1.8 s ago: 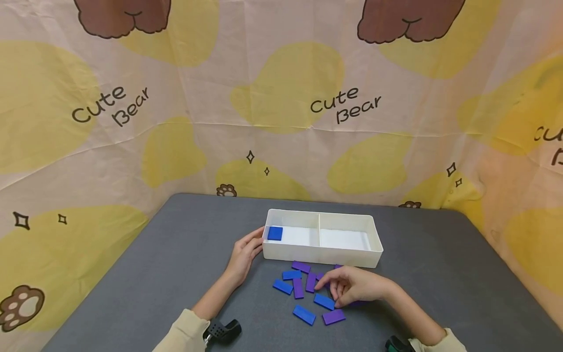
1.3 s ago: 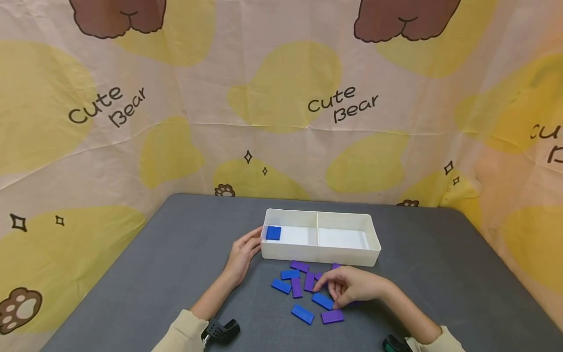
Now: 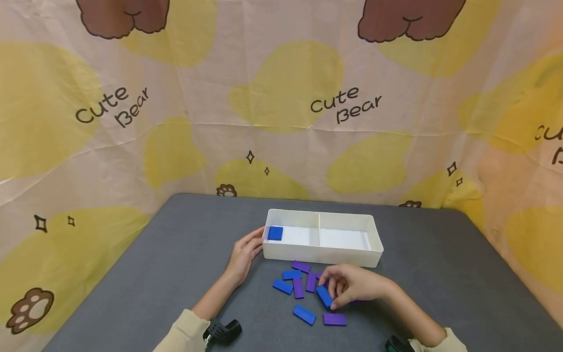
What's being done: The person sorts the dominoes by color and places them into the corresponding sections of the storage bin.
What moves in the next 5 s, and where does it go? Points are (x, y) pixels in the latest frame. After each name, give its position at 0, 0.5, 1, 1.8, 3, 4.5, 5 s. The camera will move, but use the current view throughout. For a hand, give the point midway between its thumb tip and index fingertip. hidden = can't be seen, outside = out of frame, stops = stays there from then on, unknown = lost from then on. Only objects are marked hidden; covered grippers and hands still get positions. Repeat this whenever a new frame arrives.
blue domino: (325, 296) (324, 288) (320, 277) (313, 258) (299, 231) (286, 226) (286, 230)
right hand: (324, 298) (322, 290) (319, 279) (312, 262) (297, 235) (284, 228) (283, 232)

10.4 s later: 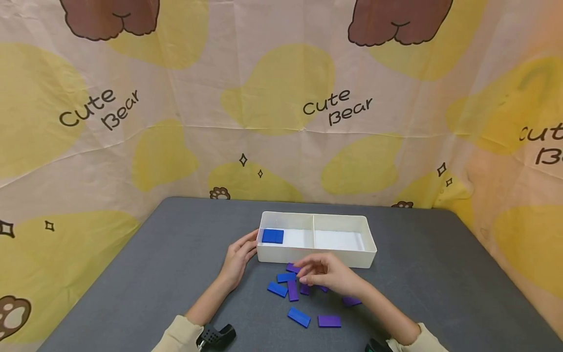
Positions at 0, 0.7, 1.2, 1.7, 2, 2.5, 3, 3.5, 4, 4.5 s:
blue domino: (299, 318) (299, 318) (299, 318) (298, 319) (298, 318) (297, 314) (296, 303) (293, 281) (290, 261) (287, 243)
right hand: (295, 274) (294, 303) (296, 317) (296, 320) (296, 320) (294, 316) (295, 305) (290, 282) (287, 263) (284, 247)

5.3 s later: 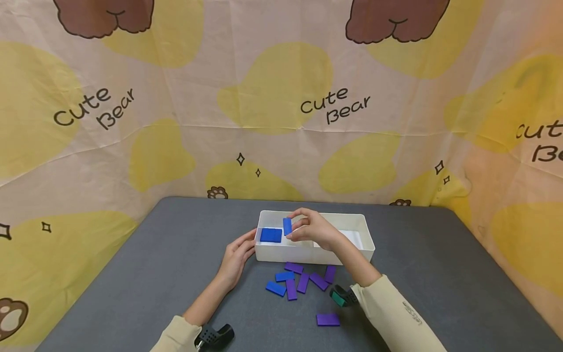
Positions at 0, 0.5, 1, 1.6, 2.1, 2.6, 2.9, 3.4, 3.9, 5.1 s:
blue domino: (288, 227) (286, 224) (284, 224) (282, 229) (283, 232) (285, 235) stops

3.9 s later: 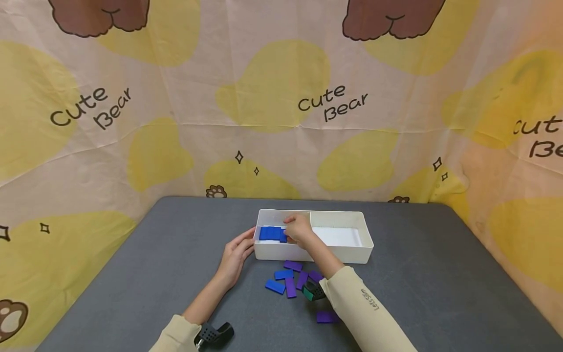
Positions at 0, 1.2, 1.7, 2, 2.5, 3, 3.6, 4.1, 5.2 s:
right hand: (280, 230) (278, 228) (277, 238) (278, 248) (273, 268) (272, 282) (274, 291) (270, 294) (275, 280)

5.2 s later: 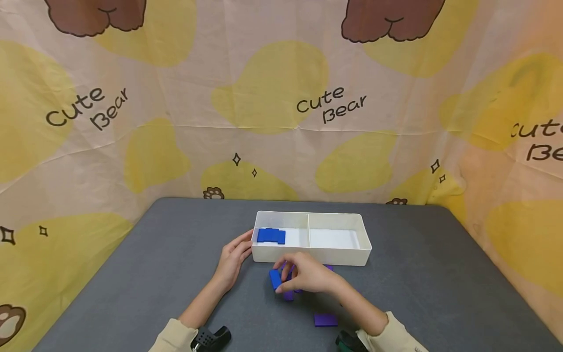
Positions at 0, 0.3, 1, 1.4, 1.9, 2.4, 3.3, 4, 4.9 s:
blue domino: (275, 281) (279, 268) (288, 239) (293, 231) (293, 229) (291, 230) (290, 234) stops
right hand: (273, 282) (276, 270) (285, 242) (290, 234) (290, 231) (288, 232) (286, 236) stops

